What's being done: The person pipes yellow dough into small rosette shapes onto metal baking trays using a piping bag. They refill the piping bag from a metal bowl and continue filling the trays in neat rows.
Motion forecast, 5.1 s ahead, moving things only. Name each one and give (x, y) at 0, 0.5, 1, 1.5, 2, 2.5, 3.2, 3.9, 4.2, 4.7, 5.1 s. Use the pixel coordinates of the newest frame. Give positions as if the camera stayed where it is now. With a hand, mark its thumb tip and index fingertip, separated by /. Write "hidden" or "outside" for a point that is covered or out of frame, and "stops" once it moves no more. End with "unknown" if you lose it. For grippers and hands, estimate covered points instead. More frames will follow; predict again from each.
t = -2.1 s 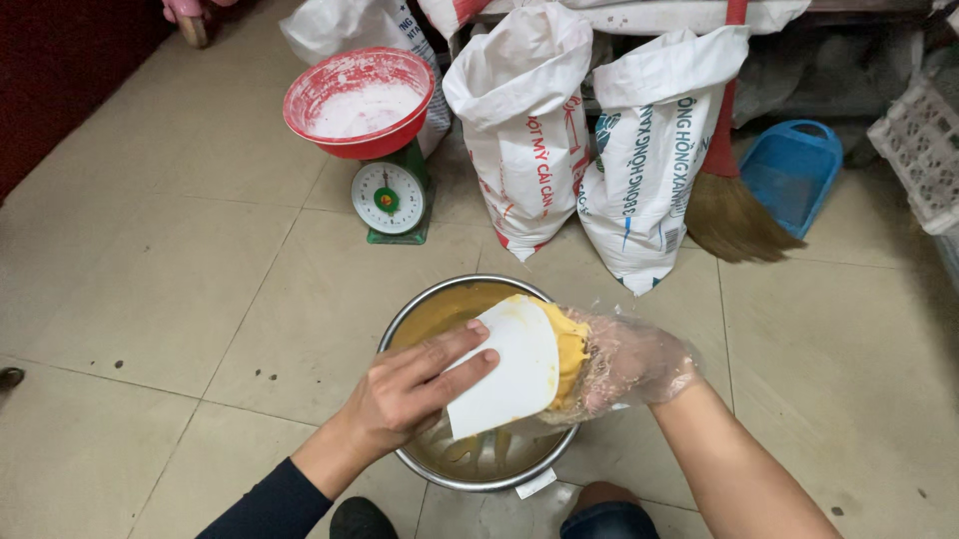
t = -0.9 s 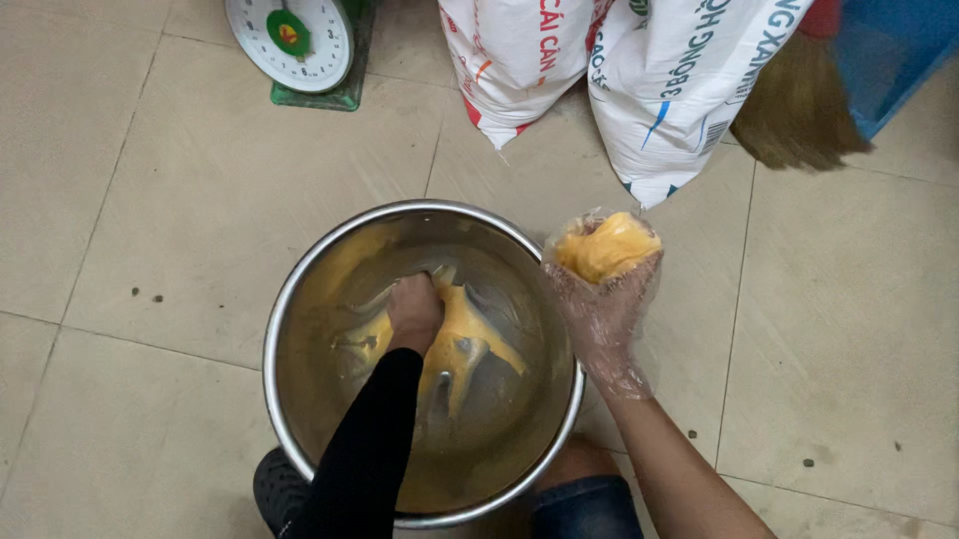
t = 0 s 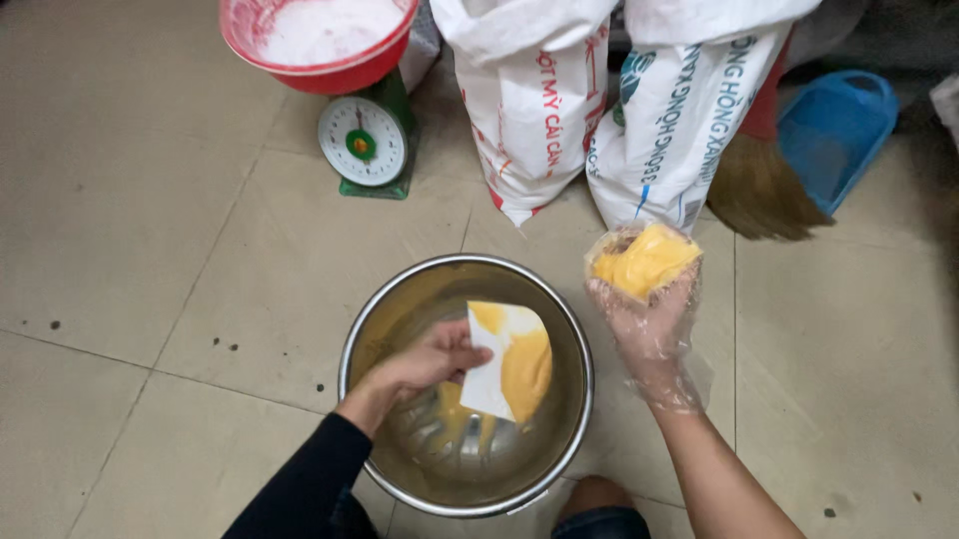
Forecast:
white plastic dough scraper: (506, 361) (480, 315) (477, 447) (464, 366) (422, 291) (437, 332) stops
clear piping bag with yellow dough: (644, 269) (528, 349) (593, 458) (572, 468) (589, 282) (561, 275) (496, 304) (436, 330) (457, 346) (457, 326) (473, 364)
left hand: (494, 353)/(508, 339) (417, 404)/(451, 358) outside (389, 439)/(437, 412) (389, 307)/(390, 304) (438, 344)/(438, 347) (470, 291)/(496, 280) (238, 308)/(275, 291) (448, 332)/(437, 293) (420, 347)/(436, 293) (457, 308)/(481, 328)
right hand: (595, 286)/(648, 239) (445, 386)/(505, 291) (534, 529)/(484, 399) outside/(495, 393) (557, 336)/(577, 229) (528, 317)/(566, 234) (467, 370)/(527, 229) (459, 276)/(441, 259) (463, 370)/(439, 309) (401, 272)/(411, 265) (429, 271)/(410, 310)

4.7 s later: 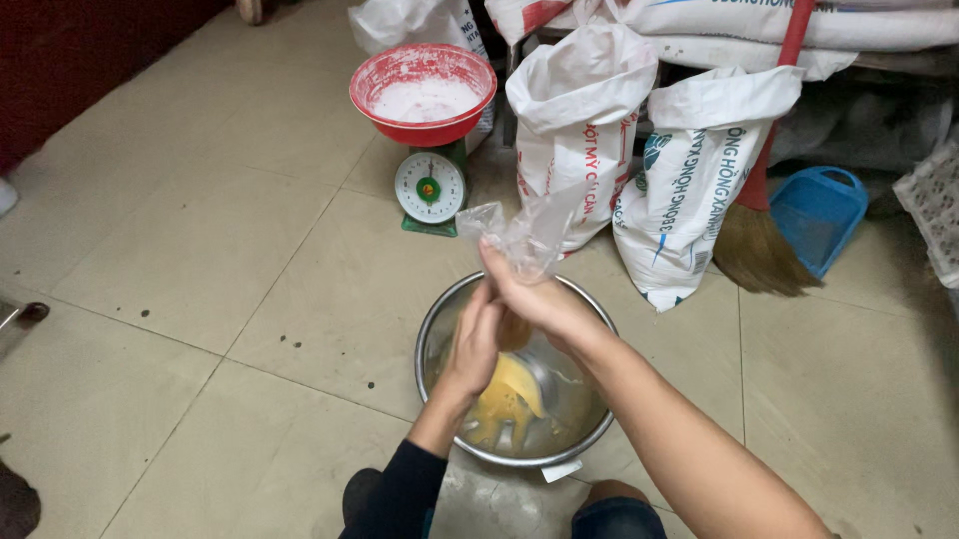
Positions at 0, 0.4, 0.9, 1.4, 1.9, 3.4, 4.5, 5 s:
clear piping bag with yellow dough: (518, 292) (528, 321) (540, 298) (516, 323) (518, 312) (477, 326) (340, 232) (356, 114)
left hand: (493, 301)/(503, 269) (518, 282)/(533, 299) (540, 316)/(539, 294) (529, 295)/(542, 300) (527, 334)/(544, 268) (490, 301)/(481, 327) (244, 253)/(277, 219) (244, 89)/(291, 56)
right hand: (487, 244)/(484, 250) (506, 246)/(485, 278) (539, 195)/(526, 226) (519, 195)/(516, 242) (518, 309)/(528, 296) (627, 273)/(602, 285) (673, 205)/(663, 212) (826, 105)/(801, 116)

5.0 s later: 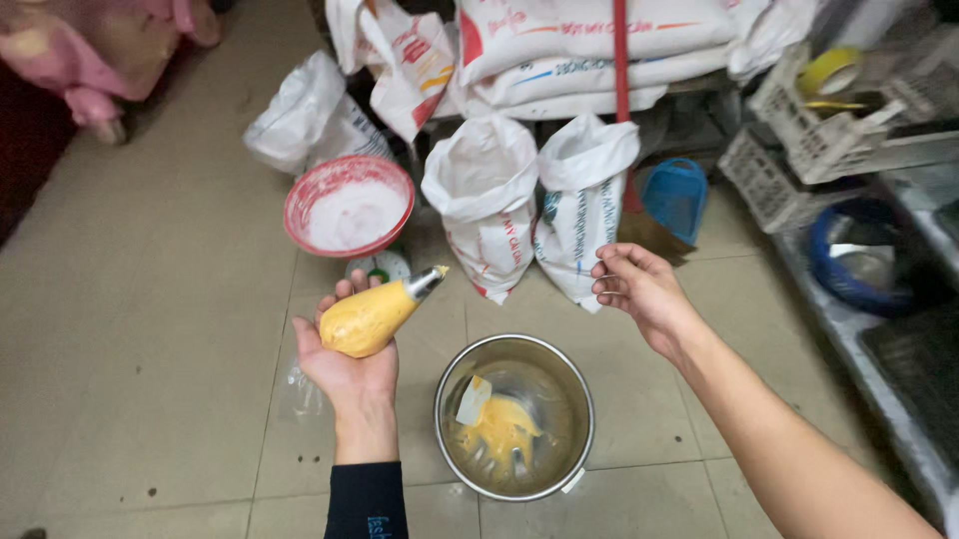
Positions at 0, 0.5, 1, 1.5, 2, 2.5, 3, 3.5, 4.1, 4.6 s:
clear piping bag with yellow dough: (369, 317) (534, 75) outside outside outside outside outside outside outside outside
left hand: (293, 323)/(329, 305) (434, 27)/(493, 22) outside outside unknown
right hand: (609, 254)/(601, 256) outside outside unknown

